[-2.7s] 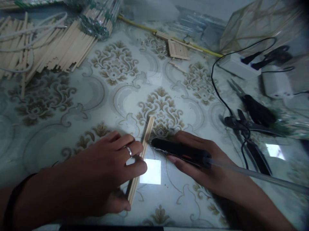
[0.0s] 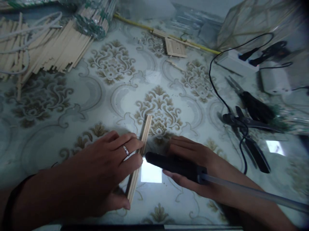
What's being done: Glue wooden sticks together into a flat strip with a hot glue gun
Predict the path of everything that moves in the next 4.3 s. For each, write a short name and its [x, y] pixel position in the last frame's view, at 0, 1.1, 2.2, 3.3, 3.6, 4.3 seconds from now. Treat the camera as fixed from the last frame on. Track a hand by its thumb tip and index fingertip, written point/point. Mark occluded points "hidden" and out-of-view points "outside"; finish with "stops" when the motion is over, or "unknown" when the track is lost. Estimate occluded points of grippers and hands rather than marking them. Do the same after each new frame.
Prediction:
black hot glue gun: [176, 166] [176, 179] [175, 185] [176, 171] [176, 163] [177, 149]
right hand: [161, 165]/[175, 173] [163, 175]/[176, 185] [164, 184]/[165, 188] [163, 170]/[169, 174] [164, 163]/[169, 167] [162, 153]/[170, 156]

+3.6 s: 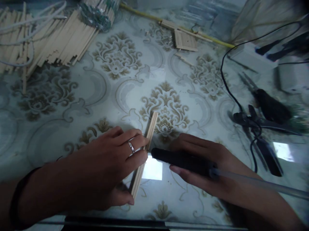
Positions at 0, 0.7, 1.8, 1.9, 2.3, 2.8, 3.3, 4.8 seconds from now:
black hot glue gun: [183, 161] [184, 147] [185, 146] [185, 147] [186, 143] [183, 147] [184, 152] [181, 165]
left hand: [133, 194]/[139, 165] [133, 193]/[140, 164] [132, 194]/[142, 163] [132, 193]/[141, 163] [132, 195]/[142, 163] [132, 193]/[141, 164] [132, 194]/[141, 163] [136, 183]/[143, 157]
right hand: [169, 161]/[175, 165] [168, 150]/[176, 154] [169, 148]/[174, 152] [169, 150]/[176, 153] [170, 146]/[176, 150] [168, 149]/[175, 153] [169, 153]/[174, 158] [169, 165]/[176, 171]

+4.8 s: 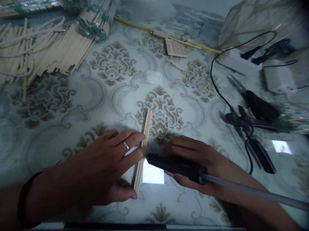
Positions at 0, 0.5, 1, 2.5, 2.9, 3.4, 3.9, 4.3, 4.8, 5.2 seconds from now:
black hot glue gun: [176, 166] [177, 169] [176, 171] [177, 161] [177, 154] [177, 149] [180, 132] [179, 133] [179, 134] [180, 136]
strip of wooden sticks: [143, 150] [143, 148] [143, 147] [142, 141] [143, 141] [142, 141] [144, 143] stops
left hand: [134, 186]/[140, 160] [136, 187]/[141, 156] [136, 186]/[138, 157] [136, 176]/[139, 151] [136, 174]/[140, 150] [134, 174]/[142, 150] stops
right hand: [165, 166]/[172, 173] [165, 169]/[167, 171] [165, 169]/[170, 174] [165, 162]/[169, 166] [163, 156]/[171, 161] [163, 152]/[170, 154] [171, 137]/[177, 141] [170, 138]/[177, 145] [171, 139]/[176, 147] [172, 140]/[178, 148]

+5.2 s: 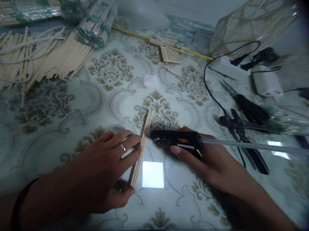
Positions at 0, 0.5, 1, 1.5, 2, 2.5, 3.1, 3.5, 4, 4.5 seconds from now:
black hot glue gun: [177, 139] [177, 141] [176, 146] [175, 147] [175, 147] [174, 145] [174, 140] [175, 134] [176, 131] [176, 135]
right hand: [169, 144]/[175, 152] [170, 146]/[177, 154] [168, 150]/[174, 154] [169, 153]/[174, 156] [168, 153]/[177, 159] [167, 150]/[174, 157] [168, 146]/[167, 148] [170, 140]/[169, 143] [168, 136]/[167, 140] [169, 141]/[168, 146]

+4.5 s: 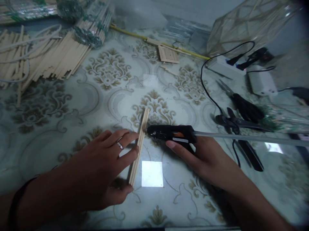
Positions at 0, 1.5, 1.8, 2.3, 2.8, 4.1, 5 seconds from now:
black hot glue gun: [173, 134] [172, 144] [171, 150] [169, 157] [189, 116] hidden [180, 130]
right hand: [166, 140]/[165, 145] [165, 150]/[170, 156] [166, 154]/[172, 160] [164, 163]/[173, 170] [187, 125]/[180, 130] unknown

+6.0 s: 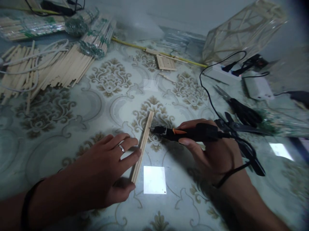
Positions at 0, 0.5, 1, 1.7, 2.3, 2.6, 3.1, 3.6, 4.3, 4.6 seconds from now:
black hot glue gun: [183, 133] [183, 138] [180, 142] [177, 155] [178, 160] [176, 161] [178, 157] [179, 157] [179, 155] [180, 153]
right hand: [174, 136]/[177, 131] [176, 139]/[179, 139] [176, 143]/[176, 144] [171, 156]/[171, 157] [170, 163]/[170, 160] [167, 162]/[168, 160] [170, 159]/[170, 160] [170, 159]/[171, 158] [171, 155]/[173, 156] [172, 157]/[174, 155]

